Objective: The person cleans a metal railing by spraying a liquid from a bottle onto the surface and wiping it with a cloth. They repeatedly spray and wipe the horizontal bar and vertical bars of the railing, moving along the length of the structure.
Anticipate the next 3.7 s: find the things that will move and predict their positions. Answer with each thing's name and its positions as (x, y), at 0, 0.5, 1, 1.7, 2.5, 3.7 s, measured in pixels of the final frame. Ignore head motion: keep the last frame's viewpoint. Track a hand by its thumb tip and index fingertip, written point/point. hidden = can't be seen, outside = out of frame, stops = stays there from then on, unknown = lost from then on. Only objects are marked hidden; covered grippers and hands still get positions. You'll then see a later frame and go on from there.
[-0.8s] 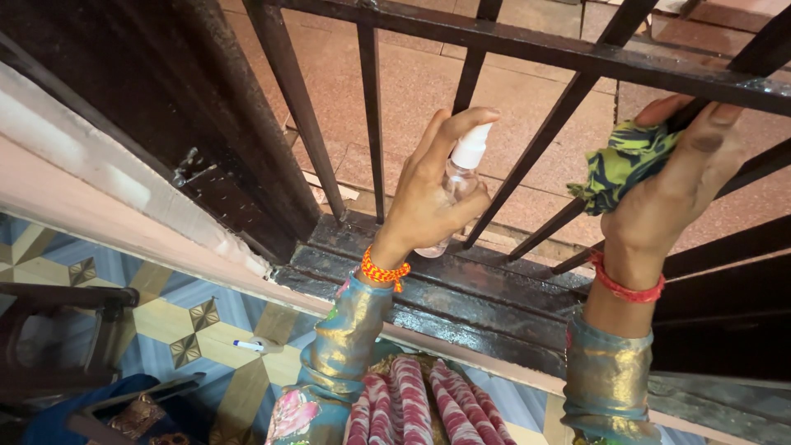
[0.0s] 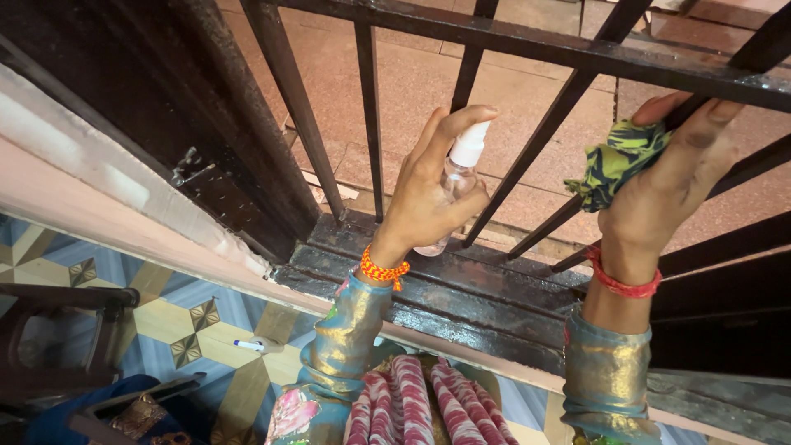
green and navy patterned cloth: (623, 162) (620, 165) (515, 242) (627, 156) (630, 162) (597, 172)
right hand: (718, 140)/(640, 138) (713, 139)/(647, 118) (545, 230)/(526, 225) (722, 127)/(659, 120) (719, 141)/(661, 121) (667, 156)/(612, 149)

